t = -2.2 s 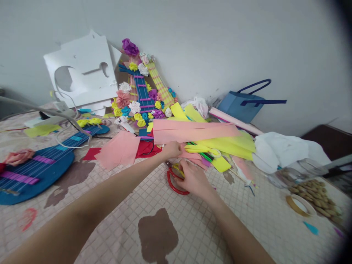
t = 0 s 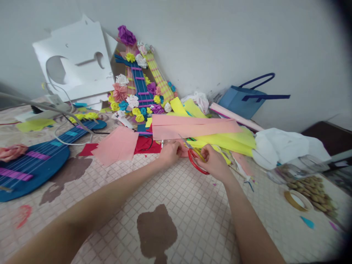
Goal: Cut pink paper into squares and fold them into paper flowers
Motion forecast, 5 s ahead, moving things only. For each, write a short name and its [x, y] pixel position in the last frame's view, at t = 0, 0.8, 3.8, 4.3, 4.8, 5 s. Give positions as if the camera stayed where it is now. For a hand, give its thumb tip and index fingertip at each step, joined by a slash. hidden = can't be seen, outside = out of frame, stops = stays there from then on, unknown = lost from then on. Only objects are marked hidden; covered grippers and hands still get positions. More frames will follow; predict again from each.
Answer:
scissors with red and yellow handles: [194, 156] [188, 161] stops
left hand: [179, 152]/[181, 152] [173, 157]/[177, 158] [147, 192]/[148, 191] [129, 176]/[132, 177] [114, 162]/[125, 156] [120, 158]/[125, 159]

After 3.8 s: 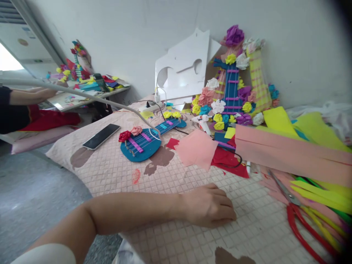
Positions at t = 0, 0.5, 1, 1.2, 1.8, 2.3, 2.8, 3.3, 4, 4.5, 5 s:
pink paper square: [197, 150] [197, 150] [198, 146] [198, 146] [213, 175] [220, 183] [217, 195] [220, 191] stops
left hand: [233, 224]/[231, 220] [212, 189]/[212, 191] [193, 163]/[204, 162] [199, 162]/[203, 165] [211, 193]/[213, 197] [212, 198]/[218, 205] [204, 195]/[210, 203] [212, 199]/[210, 203] [208, 195]/[207, 197] stops

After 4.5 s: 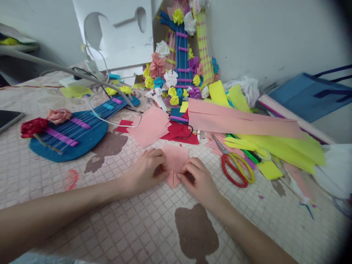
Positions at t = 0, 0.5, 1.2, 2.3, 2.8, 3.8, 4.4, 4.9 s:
left hand: [165, 171]/[163, 173] [166, 171]/[164, 172] [165, 171]/[166, 172] [166, 182]/[168, 174] [165, 178]/[164, 179] [166, 171]/[166, 172] [164, 172]/[167, 171] [167, 175]/[168, 174]
right hand: [182, 174]/[183, 178] [181, 173]/[183, 178] [181, 173]/[183, 179] [180, 173]/[181, 177] [184, 185]/[184, 187] [179, 174]/[182, 179] [181, 175]/[179, 174] [180, 178]/[178, 178]

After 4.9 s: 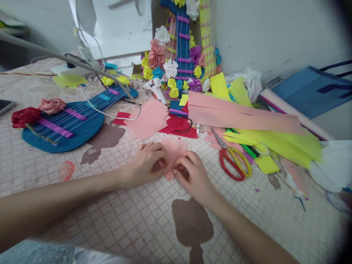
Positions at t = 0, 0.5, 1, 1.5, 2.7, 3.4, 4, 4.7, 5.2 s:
left hand: [165, 168]/[165, 167] [166, 168]/[166, 164] [164, 167]/[166, 164] [162, 167]/[165, 164] [162, 157]/[166, 160] [171, 174]/[170, 173] [169, 176]/[170, 171] [170, 172]/[170, 170] [166, 164]/[168, 160]
right hand: [178, 170]/[175, 170] [177, 171]/[176, 171] [171, 182]/[175, 170] [170, 174]/[174, 170] [170, 177]/[175, 171] [177, 173]/[176, 171] [187, 164]/[183, 161] [169, 176]/[175, 165] [169, 175]/[176, 166]

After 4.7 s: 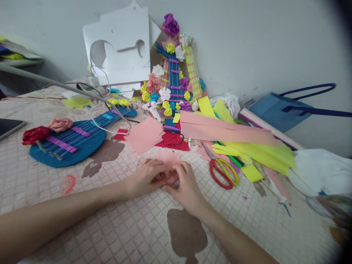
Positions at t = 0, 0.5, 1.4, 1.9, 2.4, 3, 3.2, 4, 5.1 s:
pink paper square: [169, 163] [168, 165] [167, 167] [168, 164] [169, 171] [174, 168] [174, 168] [167, 171] [164, 171]
left hand: [165, 182]/[165, 181] [161, 174]/[163, 171] [156, 164]/[157, 163] [158, 158]/[158, 150] [164, 177]/[160, 175] [159, 173]/[164, 158] [160, 174]/[161, 166] [159, 160]/[158, 160] [153, 181]/[154, 179]
right hand: [165, 187]/[170, 175] [164, 185]/[170, 176] [178, 160]/[176, 153] [181, 157]/[183, 159] [180, 164]/[179, 154] [184, 161]/[186, 160] [184, 161]/[184, 162] [186, 170]/[180, 171] [179, 182]/[176, 185]

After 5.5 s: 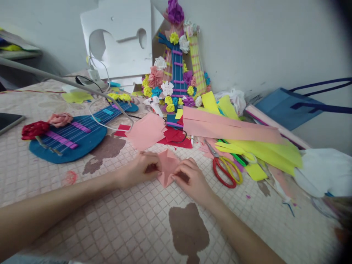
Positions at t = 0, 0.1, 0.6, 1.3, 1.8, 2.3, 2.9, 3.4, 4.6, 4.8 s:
left hand: [161, 173]/[157, 176] [161, 172]/[157, 175] [157, 172]/[159, 175] [158, 172]/[160, 173] [158, 172]/[160, 173] [158, 172]/[160, 173] [159, 172]/[160, 174] [160, 174]/[161, 174] [161, 184]/[162, 174] [161, 186]/[162, 174]
right hand: [174, 176]/[175, 178] [172, 175]/[174, 177] [172, 175]/[173, 175] [172, 173]/[174, 176] [173, 173]/[174, 176] [172, 174]/[174, 176] [172, 174]/[174, 176] [172, 173]/[174, 176] [169, 189]/[171, 174] [168, 187]/[171, 174]

